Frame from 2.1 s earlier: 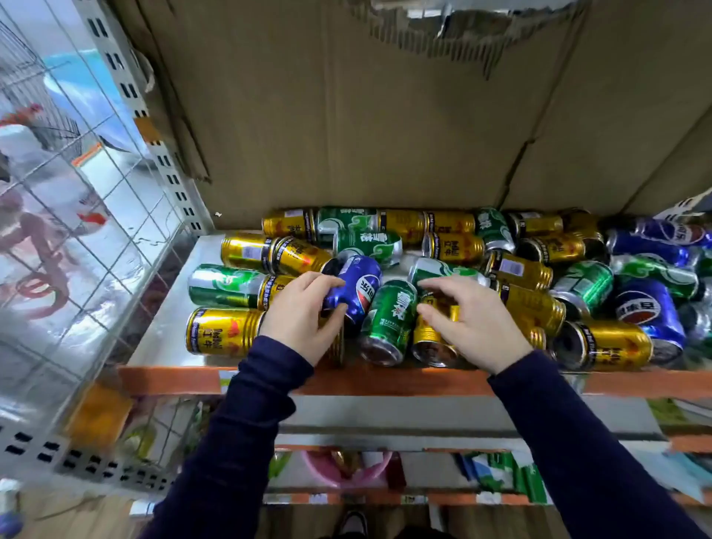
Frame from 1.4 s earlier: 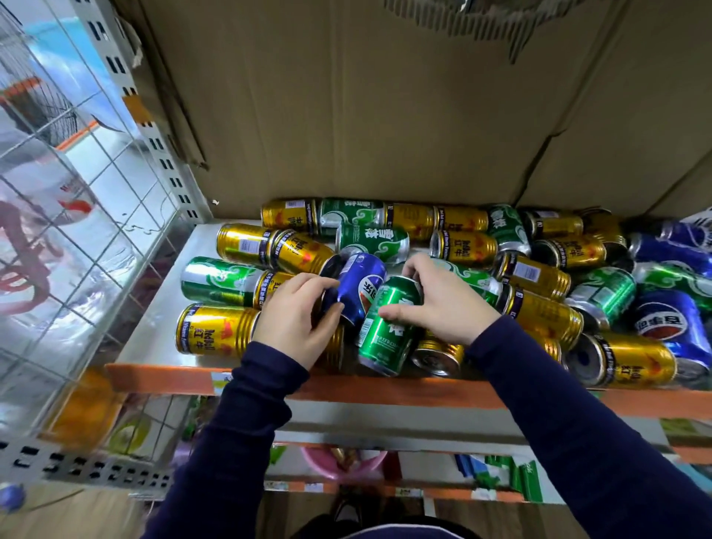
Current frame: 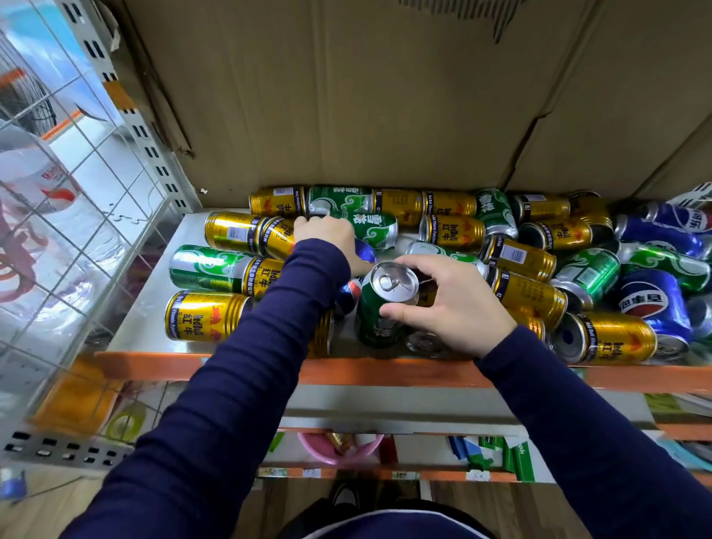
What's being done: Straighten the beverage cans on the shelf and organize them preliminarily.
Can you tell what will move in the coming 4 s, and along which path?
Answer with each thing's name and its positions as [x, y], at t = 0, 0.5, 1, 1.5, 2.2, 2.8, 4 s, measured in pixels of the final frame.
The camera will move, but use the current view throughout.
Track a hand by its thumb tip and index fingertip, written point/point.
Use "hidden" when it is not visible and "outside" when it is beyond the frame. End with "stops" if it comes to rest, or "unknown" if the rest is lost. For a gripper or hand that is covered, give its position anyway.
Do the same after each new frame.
green Sprite can: [386, 304] [386, 304] [387, 303] [387, 301] [379, 301] [371, 308] [371, 308]
blue Pepsi can: [356, 269] [369, 247] [364, 270] [365, 270] [346, 261] stops
gold Red Bull can: [206, 316] [206, 316] [206, 316] [206, 316] [206, 316] [181, 333] [208, 314]
gold Red Bull can: [317, 333] [317, 333] [317, 333] [317, 333] [317, 333] [274, 332] [296, 318]
left hand: [380, 256]/[340, 246] [388, 250]/[357, 218] [354, 276]/[355, 241] [345, 313]/[347, 255] [362, 261]/[344, 227] [230, 314]/[227, 290] [237, 316]/[230, 273]
right hand: [381, 308]/[390, 259] [385, 310]/[391, 260] [386, 310]/[394, 260] [385, 304]/[393, 256] [371, 308]/[383, 257] [294, 356]/[290, 299] [286, 330]/[302, 260]

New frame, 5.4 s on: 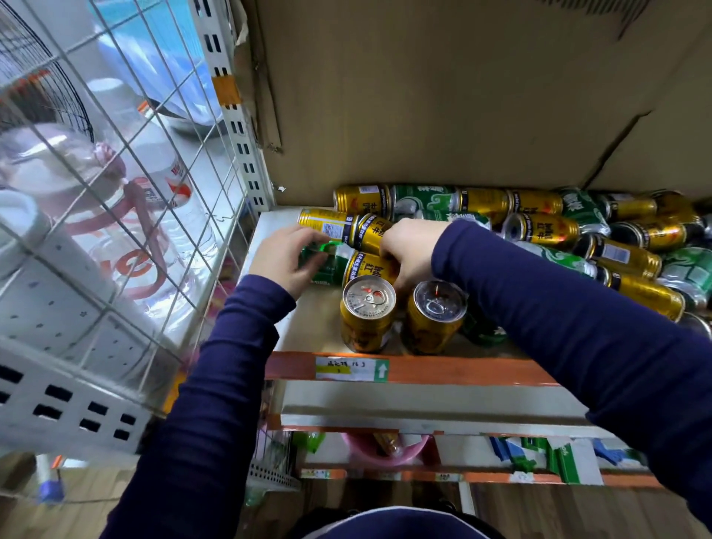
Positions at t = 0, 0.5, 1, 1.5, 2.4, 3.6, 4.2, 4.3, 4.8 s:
gold Red Bull can: [370, 268] [402, 257] [406, 276] [407, 260] stops
green Sprite can: [323, 263] [328, 260] [312, 243] [337, 259] [346, 250] stops
gold Red Bull can: [559, 323] [559, 323] [559, 323] [559, 323] [581, 305] [565, 315] [556, 319] stops
gold Red Bull can: [649, 324] [649, 324] [649, 324] [649, 324] [617, 330] [625, 319] [617, 318] stops
left hand: [322, 257]/[324, 242] [340, 282]/[336, 229] [338, 245]/[308, 214] [355, 228]/[348, 219] [605, 306]/[589, 277] [597, 351]/[580, 299] [632, 306]/[588, 264] [640, 274]/[607, 240] [584, 249]/[581, 228]
right hand: [389, 292]/[391, 266] [398, 262]/[388, 223] [397, 239]/[388, 234] [462, 209]/[444, 199] [634, 369]/[608, 303] [629, 342]/[625, 273] [663, 313]/[625, 271] [690, 278]/[650, 259] [655, 324]/[634, 270]

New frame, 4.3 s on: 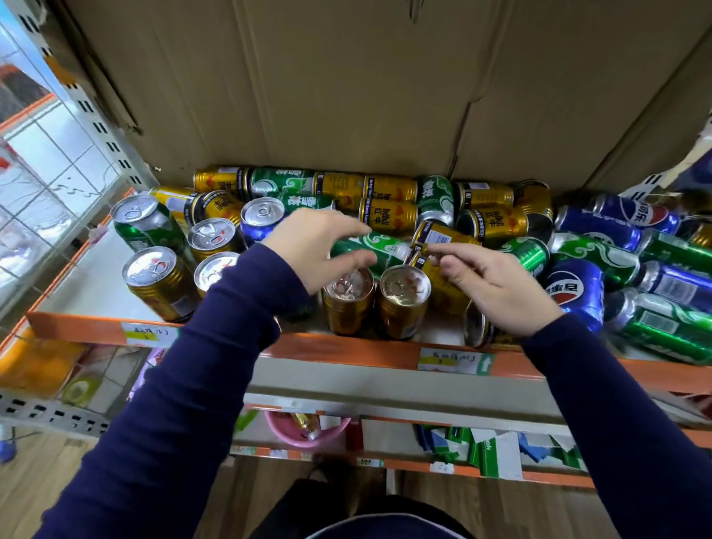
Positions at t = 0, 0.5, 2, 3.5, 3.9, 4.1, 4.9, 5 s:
green Sprite can: [375, 251] [375, 251] [350, 233] [329, 241] stops
gold Red Bull can: [445, 239] [445, 239] [434, 240] [420, 247] stops
gold Red Bull can: [388, 216] [388, 216] [388, 216] [387, 216] [385, 222] [387, 226] [375, 236] [375, 236]
left hand: [376, 253]/[371, 221] [379, 232]/[392, 212] [359, 247]/[371, 205] [381, 225]/[381, 192] [370, 242]/[372, 201] [374, 248]/[377, 206] [335, 191]/[333, 175] [325, 183]/[324, 167]
right hand: [437, 261]/[425, 242] [456, 310]/[446, 256] [429, 227]/[430, 211] [404, 243]/[415, 234] [420, 224]/[423, 244] [419, 217]/[419, 245] [400, 217]/[394, 173] [399, 218]/[395, 173]

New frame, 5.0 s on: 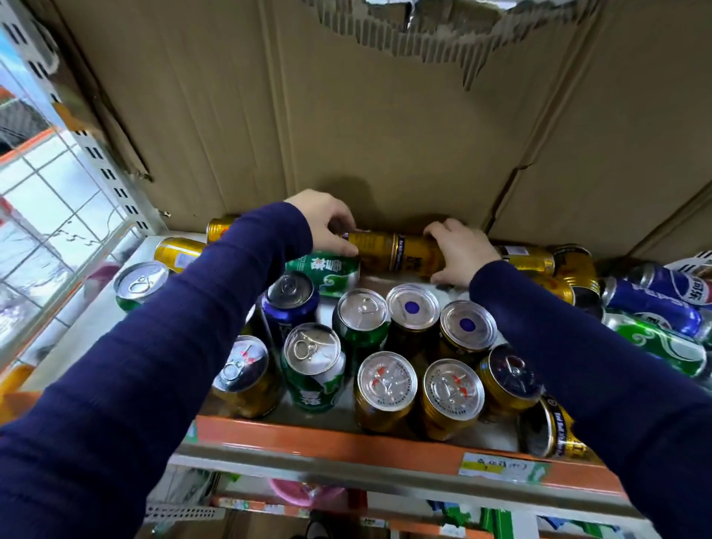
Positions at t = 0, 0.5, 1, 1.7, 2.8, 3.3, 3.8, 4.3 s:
gold Red Bull can: [368, 250] [371, 248] [380, 256] [387, 264] stops
gold Red Bull can: [418, 255] [440, 251] [425, 264] [432, 268] stops
green Sprite can: [324, 273] [324, 273] [324, 273] [324, 273] [333, 270] [338, 264] stops
gold Red Bull can: [242, 276] [242, 276] [242, 276] [242, 276] [238, 271] [252, 272] [244, 254] [250, 267]
gold Red Bull can: [178, 253] [178, 253] [178, 253] [178, 253] hidden hidden hidden [199, 260]
left hand: [358, 250]/[354, 229] [366, 249]/[374, 220] [373, 247]/[380, 230] [336, 223]/[333, 196] [233, 268]/[270, 259] [251, 275]/[277, 254] [237, 269]/[259, 227] [207, 242]/[224, 233]
right hand: [431, 281]/[427, 231] [433, 261]/[437, 222] [431, 243]/[436, 225] [380, 241]/[375, 229] [322, 272]/[330, 240] [318, 217]/[322, 223] [292, 222]/[303, 223] [309, 257]/[327, 227]

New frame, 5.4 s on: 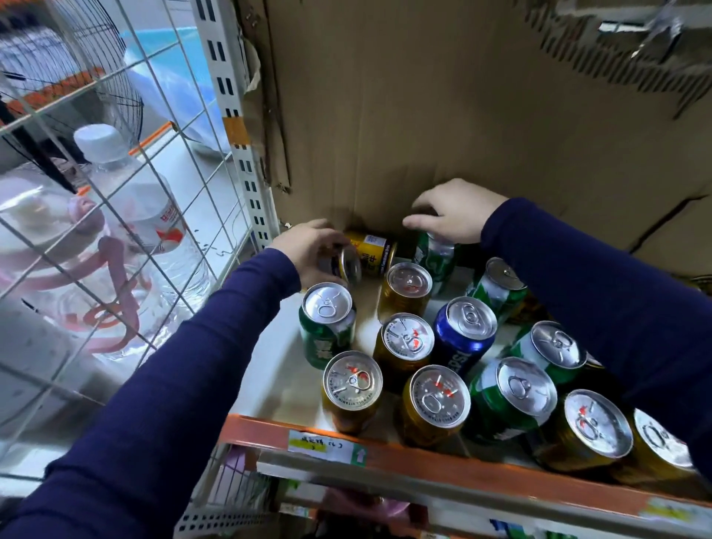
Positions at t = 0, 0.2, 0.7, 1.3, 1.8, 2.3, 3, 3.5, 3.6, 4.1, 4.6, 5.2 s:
gold Red Bull can: [337, 262] [330, 257] [321, 265] [327, 269] stops
gold Red Bull can: hidden hidden hidden hidden outside outside [701, 324] stops
green Sprite can: hidden hidden hidden hidden [627, 302] [627, 302] [632, 308] [644, 307] [648, 292] [637, 287] [671, 281] outside
left hand: [342, 284]/[346, 242] [339, 276]/[323, 240] [324, 263]/[320, 243] [348, 229]/[347, 217] [641, 286]/[631, 260] [661, 309]/[647, 293] [665, 308]/[655, 275] [672, 297]/[637, 288] [672, 274]/[643, 273] [645, 254]/[637, 249] outside outside
right hand: [402, 220]/[424, 221] [373, 240]/[386, 226] [368, 259]/[386, 239] [416, 216]/[418, 205] [709, 311]/[692, 295] [703, 350]/[694, 314] [693, 339]/[697, 304] outside outside outside/[694, 355] outside outside

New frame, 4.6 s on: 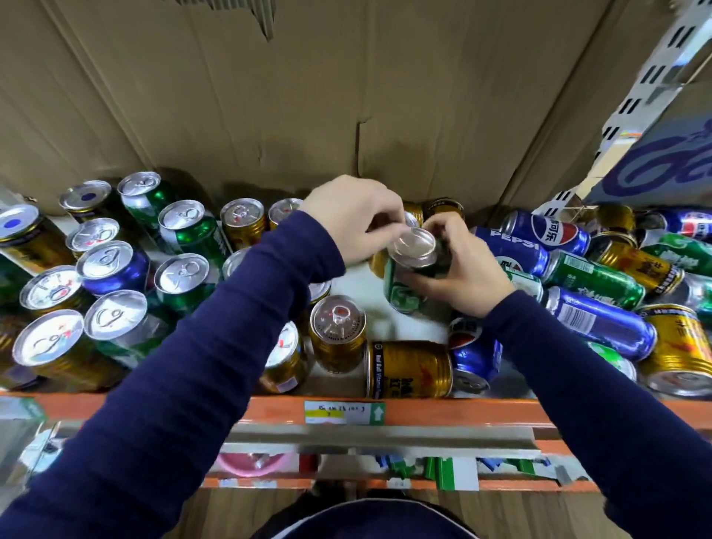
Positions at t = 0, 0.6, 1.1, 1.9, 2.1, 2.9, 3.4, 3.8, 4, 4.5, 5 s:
green Sprite can: [346, 205] [348, 187] stops
gold Red Bull can: [409, 370] [422, 368] [404, 342] [397, 340] [397, 340] [397, 340] [397, 340] [397, 340] [397, 340] [397, 340] hidden
blue Pepsi can: [473, 353] [478, 351] [472, 356] [472, 329] stops
gold Red Bull can: [444, 210] [444, 210] [444, 210] [444, 210] [444, 210] [453, 221] [451, 219] [451, 218] [453, 218] [460, 212] [460, 212]
gold Red Bull can: [399, 212] [399, 212] [399, 212] [399, 212] [399, 212] [403, 221] [413, 219] [416, 211] [409, 199] [422, 204] [442, 211]
green Sprite can: [610, 361] [610, 361] [610, 361] [610, 361] [610, 361] [610, 361] [610, 361] [610, 361] [610, 361] [610, 361] [662, 356]
left hand: [409, 228]/[398, 231] [410, 397]/[417, 328] [436, 365]/[421, 294] [390, 221]/[393, 219] [404, 200]/[406, 200] [413, 195]/[414, 191] [417, 228]/[407, 208] [423, 219]/[405, 198] [414, 207]/[388, 192] [471, 213]/[460, 193] [550, 275]/[540, 247]
right hand: [398, 280]/[419, 230] [497, 342]/[463, 319] [497, 377]/[452, 329] [494, 295]/[469, 265] [464, 230]/[460, 217] [455, 196]/[461, 199] [448, 217]/[453, 189] [449, 217]/[455, 187] [448, 214]/[456, 185] [524, 287]/[524, 269] [579, 362]/[606, 302]

